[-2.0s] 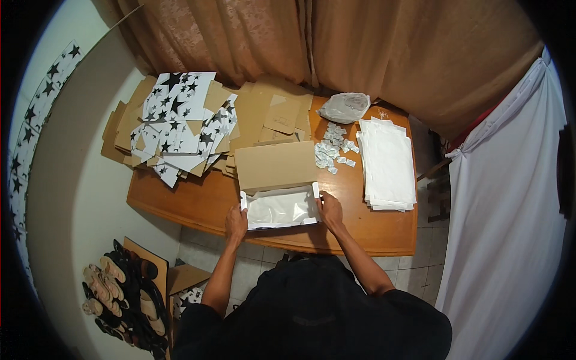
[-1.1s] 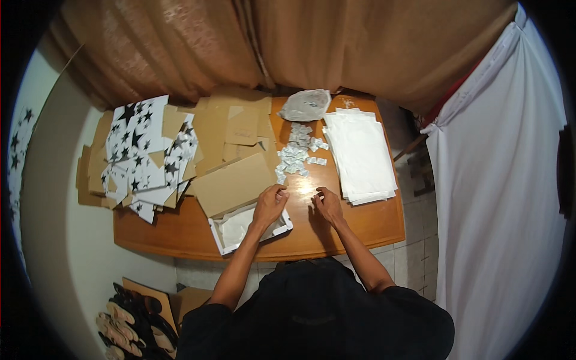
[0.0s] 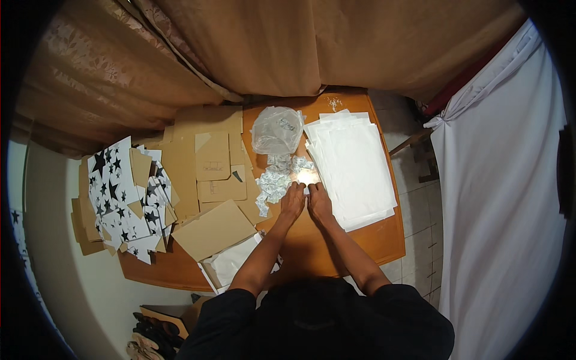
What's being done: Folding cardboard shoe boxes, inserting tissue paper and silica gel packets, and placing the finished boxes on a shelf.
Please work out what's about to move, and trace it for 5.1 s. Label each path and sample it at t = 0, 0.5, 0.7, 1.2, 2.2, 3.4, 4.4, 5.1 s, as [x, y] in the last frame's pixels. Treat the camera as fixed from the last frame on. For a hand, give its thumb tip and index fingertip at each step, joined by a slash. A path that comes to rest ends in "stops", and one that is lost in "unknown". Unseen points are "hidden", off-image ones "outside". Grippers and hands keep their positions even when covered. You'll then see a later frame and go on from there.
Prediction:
small white silica gel packets: [306, 190] [308, 216] [301, 228] [253, 259] hidden hidden hidden hidden
left hand: [304, 196]/[303, 189] [303, 216]/[303, 212] [298, 227]/[297, 221] [256, 259]/[253, 256] [199, 217]/[196, 208] [242, 280]/[239, 273] [240, 276]/[240, 271] [245, 275]/[243, 273]
right hand: [311, 194]/[311, 189] [310, 216]/[310, 212] [304, 229]/[302, 225] [260, 255]/[256, 249] [212, 212]/[204, 198] [255, 271]/[251, 269] [257, 271]/[255, 266] [256, 270]/[256, 267]

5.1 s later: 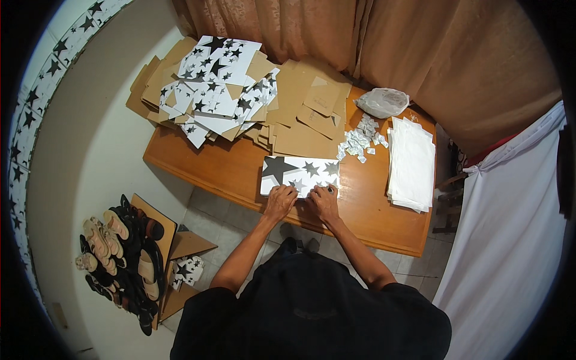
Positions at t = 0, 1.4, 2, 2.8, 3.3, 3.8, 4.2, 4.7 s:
star-patterned shoe box with tissue lining: [301, 175] [291, 186] [232, 187] hidden hidden hidden hidden hidden
left hand: [295, 199]/[296, 195] [315, 212]/[282, 211] [248, 219]/[209, 217] unknown
right hand: [308, 200]/[310, 196] [322, 186]/[317, 162] [273, 184]/[263, 148] unknown

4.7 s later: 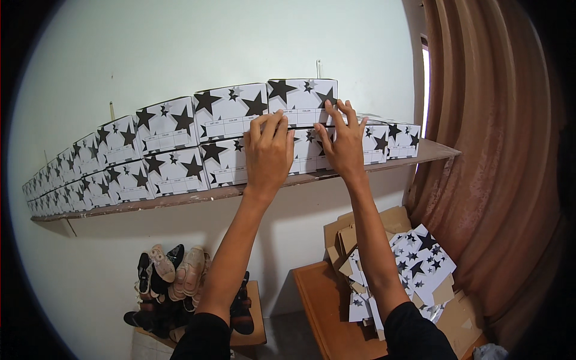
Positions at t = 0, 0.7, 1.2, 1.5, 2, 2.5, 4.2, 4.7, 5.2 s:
star-patterned foldable cardboard shoe box: [422, 257] [422, 257] [422, 257] [422, 257] [418, 268] [420, 262] outside hidden hidden
left hand: [291, 136]/[286, 120] [322, 281]/[324, 270] [357, 331]/[360, 323] [374, 324]/[377, 317] [383, 319]/[396, 306] [400, 299]/[408, 292] outside/[460, 359] unknown
right hand: [318, 126]/[328, 104] [355, 267]/[365, 249] [385, 342]/[394, 335] [395, 333]/[404, 327] [400, 320]/[407, 319] [417, 300]/[421, 299] unknown

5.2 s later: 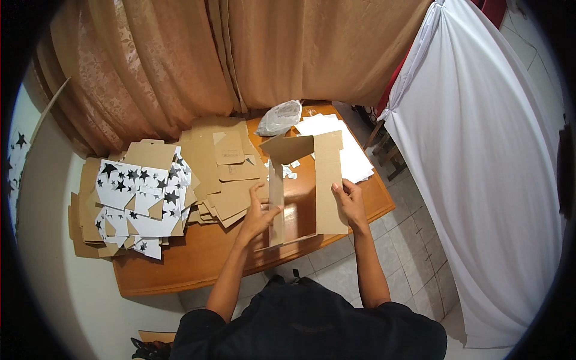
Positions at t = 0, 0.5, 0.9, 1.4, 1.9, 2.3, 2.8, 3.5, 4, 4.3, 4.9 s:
star-patterned foldable cardboard shoe box: [304, 189] [303, 195] [319, 196] [317, 199] [314, 199] [314, 198] [311, 199] [314, 194] [312, 199] stops
left hand: [281, 207]/[261, 185] [276, 205]/[266, 200] [307, 206]/[295, 192] [321, 213]/[301, 196] [313, 213]/[300, 192] [307, 205]/[297, 171] [302, 212]/[294, 175] [316, 234]/[312, 224] [300, 231]/[311, 223] [296, 227]/[306, 220] [295, 225]/[303, 219]
right hand: [334, 185]/[330, 186] [327, 192]/[325, 192] [335, 197]/[335, 190] [326, 208]/[329, 192] [319, 214]/[324, 191] [322, 216]/[323, 189] [311, 217]/[315, 191] stops

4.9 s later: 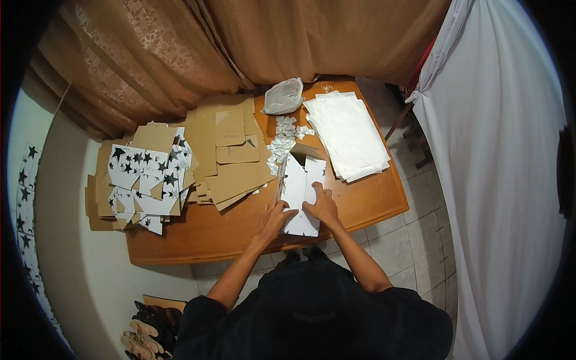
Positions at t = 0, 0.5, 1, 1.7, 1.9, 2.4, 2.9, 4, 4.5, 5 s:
star-patterned foldable cardboard shoe box: [302, 193] [301, 195] [300, 197] [299, 197] [299, 198] [298, 197] [299, 197] [298, 203] [284, 186] [287, 138]
left hand: [286, 217]/[296, 212] [289, 207]/[290, 197] [303, 154]/[310, 149] [288, 179]/[302, 177] [286, 181]/[300, 178] [291, 186]/[301, 180] [288, 184]/[299, 178] [322, 180]/[304, 158] [318, 169]/[294, 135] [274, 117]/[239, 111]
right hand: [304, 206]/[315, 185] [302, 207]/[314, 186] [302, 207]/[313, 185] [302, 198]/[309, 177] [302, 198]/[309, 177] [301, 199]/[309, 178] [304, 197]/[310, 177] [307, 202]/[316, 194] [299, 195]/[303, 186] [327, 165]/[321, 169]

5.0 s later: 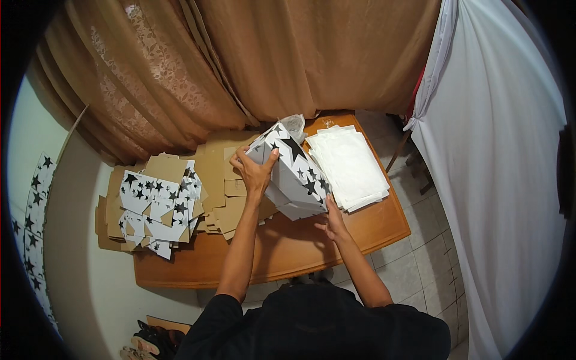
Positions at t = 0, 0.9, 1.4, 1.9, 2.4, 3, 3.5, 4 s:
star-patterned foldable cardboard shoe box: [290, 173] [304, 208] [302, 229] [300, 229] [303, 222] [316, 218] [313, 218] [300, 227]
left hand: [276, 153]/[245, 148] [275, 239]/[259, 214] [279, 254]/[266, 234] [263, 217]/[263, 213] [303, 236]/[299, 230] [294, 190]/[291, 181] [279, 201]/[279, 195] [262, 238]/[260, 237]
right hand: [328, 196]/[323, 200] [339, 223]/[345, 199] [332, 238]/[338, 217] [331, 249]/[339, 245] [313, 250]/[328, 216] [330, 252]/[344, 240] [350, 234]/[350, 228] [339, 222]/[337, 205]

